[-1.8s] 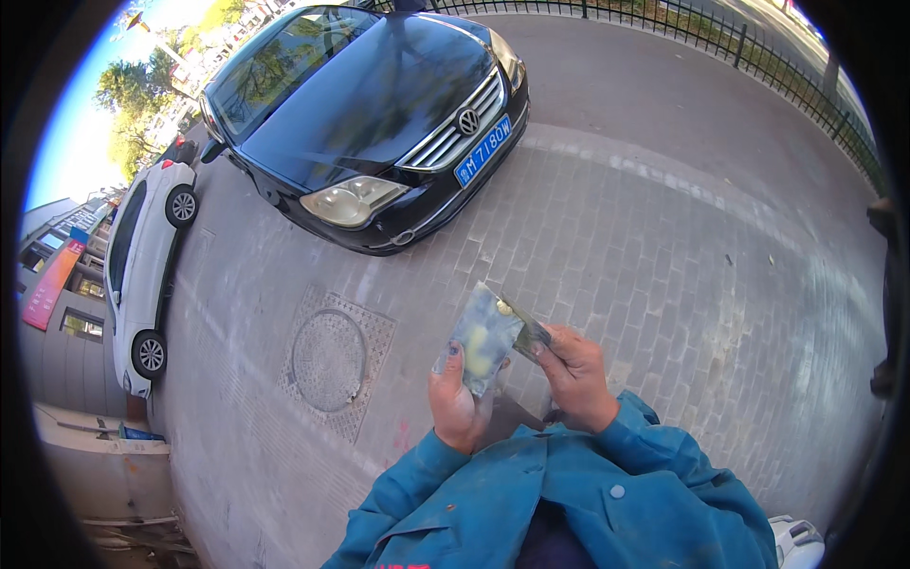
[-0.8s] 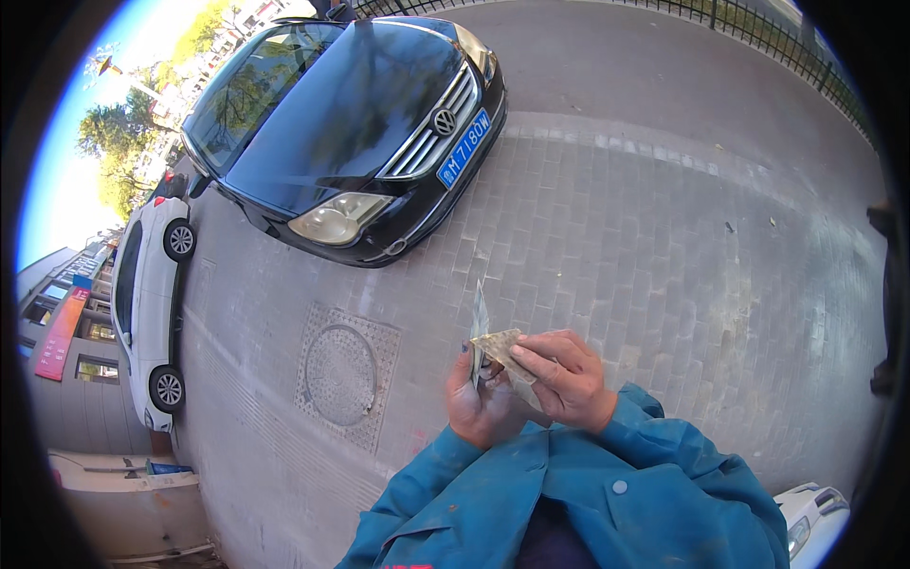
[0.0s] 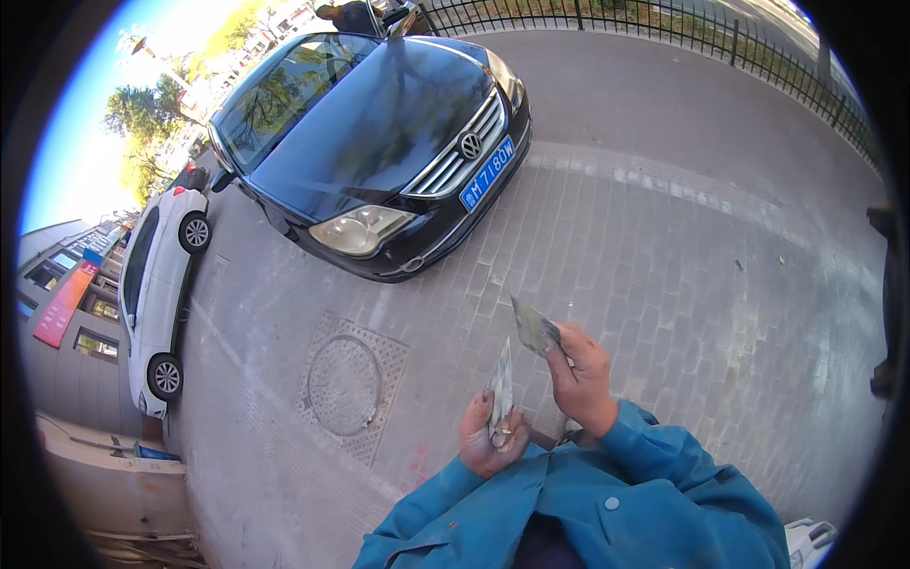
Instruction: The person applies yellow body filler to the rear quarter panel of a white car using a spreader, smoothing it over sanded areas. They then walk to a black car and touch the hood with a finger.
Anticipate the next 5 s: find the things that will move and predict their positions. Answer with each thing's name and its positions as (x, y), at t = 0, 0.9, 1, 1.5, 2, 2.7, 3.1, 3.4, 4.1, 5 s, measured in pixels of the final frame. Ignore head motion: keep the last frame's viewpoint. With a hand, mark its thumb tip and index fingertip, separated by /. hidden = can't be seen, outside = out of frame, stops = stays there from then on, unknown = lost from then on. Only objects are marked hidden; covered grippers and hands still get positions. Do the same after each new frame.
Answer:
metal spreader with yellow filler patch: (502, 387) (511, 338) (472, 314) (447, 221) (407, 200) (411, 285) (407, 271) (443, 273) (444, 266) (430, 238)
filler-smeared metal scraper: (535, 329) (540, 334) (516, 342) (470, 199) (418, 196) hidden hidden hidden hidden hidden
left hand: (478, 392)/(503, 388) (482, 341)/(504, 342) (452, 327)/(475, 325) (436, 236)/(444, 231) (402, 207)/(408, 206) (401, 286)/(407, 289) (404, 268)/(404, 281) (432, 272)/(429, 288) (443, 265)/(446, 273) (437, 233)/(427, 241)
right hand: (543, 348)/(538, 326) (534, 308)/(525, 319) (518, 309)/(513, 320) (475, 210)/(468, 213) (486, 163)/(479, 169) (490, 122)/(496, 136) (493, 124)/(495, 138) (494, 119)/(492, 141) stops

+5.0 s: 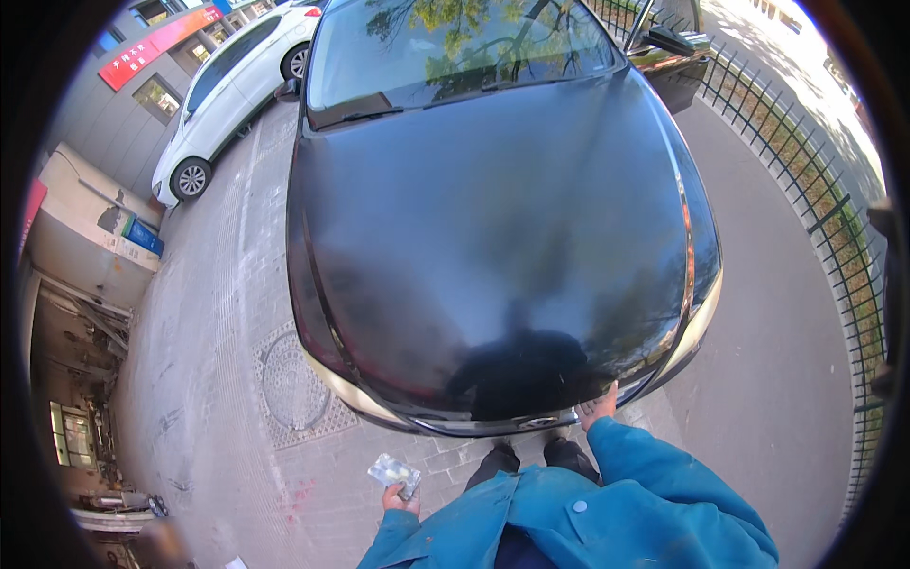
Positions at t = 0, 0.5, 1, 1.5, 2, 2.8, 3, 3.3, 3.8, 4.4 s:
metal spreader with yellow filler patch: (394, 474) (401, 479) (408, 488) (426, 459) (445, 428) (437, 423) stops
left hand: (400, 482)/(394, 466) (404, 486)/(397, 471) (409, 491)/(406, 479) (421, 456)/(423, 448) (437, 424)/(441, 415) stops
right hand: (618, 379)/(590, 386) (622, 379)/(595, 394) (622, 377)/(596, 388) (618, 375)/(593, 380) (616, 386)/(587, 386) (567, 393)/(558, 383) (573, 394)/(566, 386) (590, 388)/(578, 380) (568, 393)/(557, 381) (560, 394)/(545, 388)

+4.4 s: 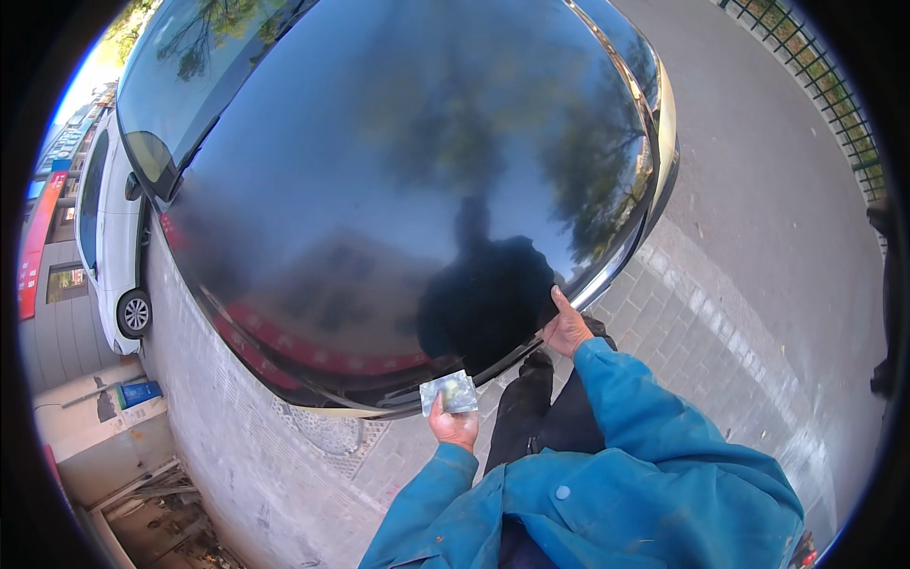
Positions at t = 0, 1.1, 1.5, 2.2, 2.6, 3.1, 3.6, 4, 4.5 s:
right hand: (552, 288)/(532, 289) (549, 296)/(536, 288) (540, 311)/(533, 295) (530, 325)/(523, 310) (550, 304)/(545, 294) (548, 301)/(537, 285) (548, 307)/(539, 288) (544, 312)/(538, 290) (551, 301)/(533, 287)

